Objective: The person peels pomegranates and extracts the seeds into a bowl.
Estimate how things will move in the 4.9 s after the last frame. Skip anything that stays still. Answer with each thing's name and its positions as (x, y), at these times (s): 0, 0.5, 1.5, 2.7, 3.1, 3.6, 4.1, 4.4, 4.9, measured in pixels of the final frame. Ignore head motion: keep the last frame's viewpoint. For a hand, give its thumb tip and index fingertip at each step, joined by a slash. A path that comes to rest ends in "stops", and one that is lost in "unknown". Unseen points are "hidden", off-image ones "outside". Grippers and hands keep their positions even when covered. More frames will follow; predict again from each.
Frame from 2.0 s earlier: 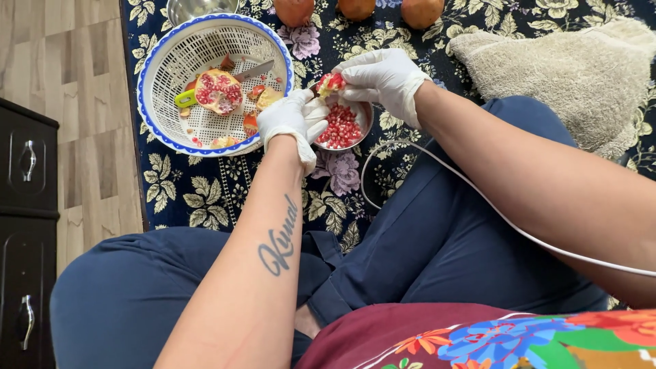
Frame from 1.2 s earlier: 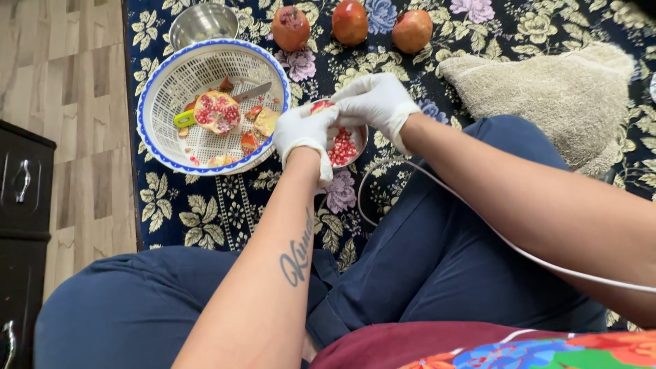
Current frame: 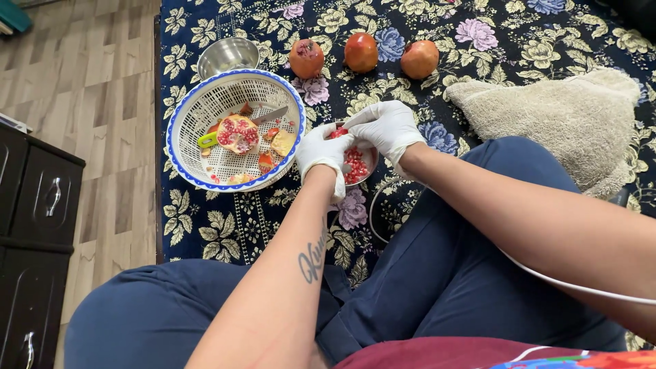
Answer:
left hand: (351, 136)/(337, 124) (339, 141)/(340, 127) (336, 131)/(335, 117) (344, 140)/(336, 125) (344, 130)/(330, 114) (347, 123)/(349, 125) (352, 143)/(340, 138) (333, 125)/(344, 119) (342, 133)/(342, 131)
right hand: (351, 133)/(346, 126) (348, 127)/(344, 124) (354, 117)/(350, 115) (345, 127)/(339, 126) (351, 120)/(348, 122) (354, 116)/(348, 115) (352, 118)/(349, 119) (358, 108)/(351, 110) (352, 131)/(346, 125)

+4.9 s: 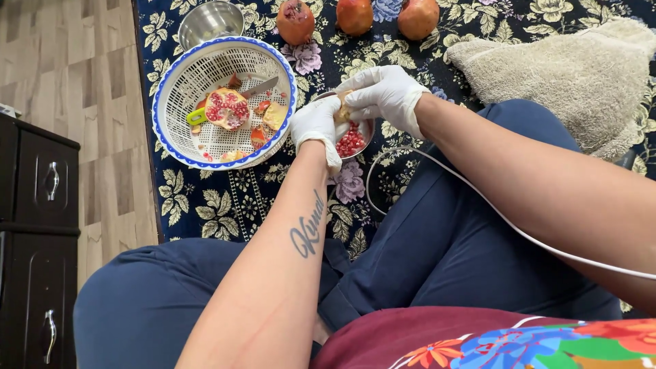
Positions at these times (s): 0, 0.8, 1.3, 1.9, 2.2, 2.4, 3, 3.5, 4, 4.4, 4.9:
small pomegranate segment: (342, 106) (348, 97) (346, 94) (348, 105) (327, 116) (322, 118) (337, 114) (344, 110) (344, 101) (346, 92) (339, 90)
pale yellow piece of pomegranate peel: hidden hidden hidden hidden (369, 53) (338, 44) (230, 141) stops
left hand: (337, 101)/(338, 99) (346, 95)/(343, 97) (337, 101)/(343, 92) (327, 92)/(337, 94) (312, 104)/(319, 102) (310, 110)/(317, 104) (333, 107)/(340, 92) (335, 102)/(345, 99) (345, 100)/(340, 100) (334, 106)/(332, 90) (344, 95)/(338, 87)
right hand: (348, 98)/(341, 92) (349, 96)/(343, 92) (350, 95)/(344, 92) (356, 87)/(351, 81) (376, 43)/(366, 41) (353, 30)/(336, 27) (342, 116)/(332, 105) (353, 108)/(347, 108) (352, 102)/(345, 99) (355, 91)/(348, 86) (351, 88)/(339, 84)

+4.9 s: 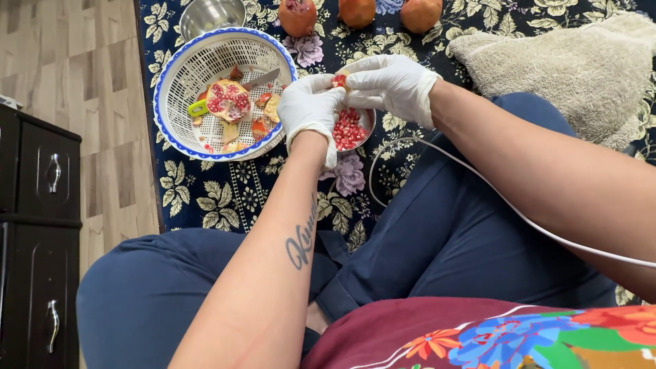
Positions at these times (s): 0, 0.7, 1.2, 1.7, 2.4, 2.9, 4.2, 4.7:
small pomegranate segment: (339, 82) (343, 84) (341, 85) (344, 87) (344, 100) (345, 94) stops
left hand: (344, 88)/(338, 79) (342, 86)/(336, 83) (349, 86)/(345, 78) (335, 90)/(340, 77) (342, 82)/(342, 88) (339, 87)/(344, 85) (345, 85)/(345, 86) (346, 93)/(347, 93)

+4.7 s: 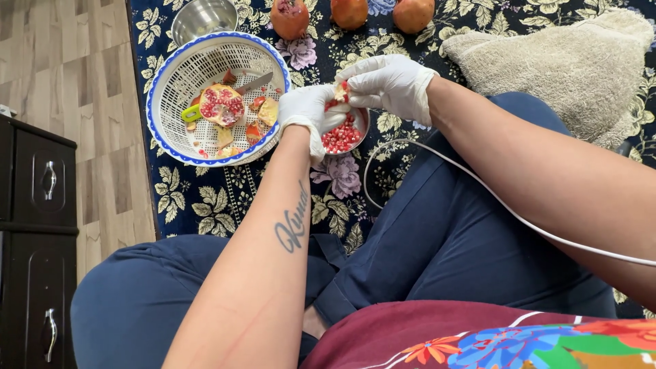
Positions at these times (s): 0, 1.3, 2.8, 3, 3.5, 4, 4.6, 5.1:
left hand: (340, 94)/(341, 95) (327, 89)/(336, 94) (333, 92)/(335, 91) (336, 94)/(339, 91) (332, 97)/(335, 94) (339, 89)/(331, 83) (326, 81)/(327, 85) (330, 85)/(328, 79)

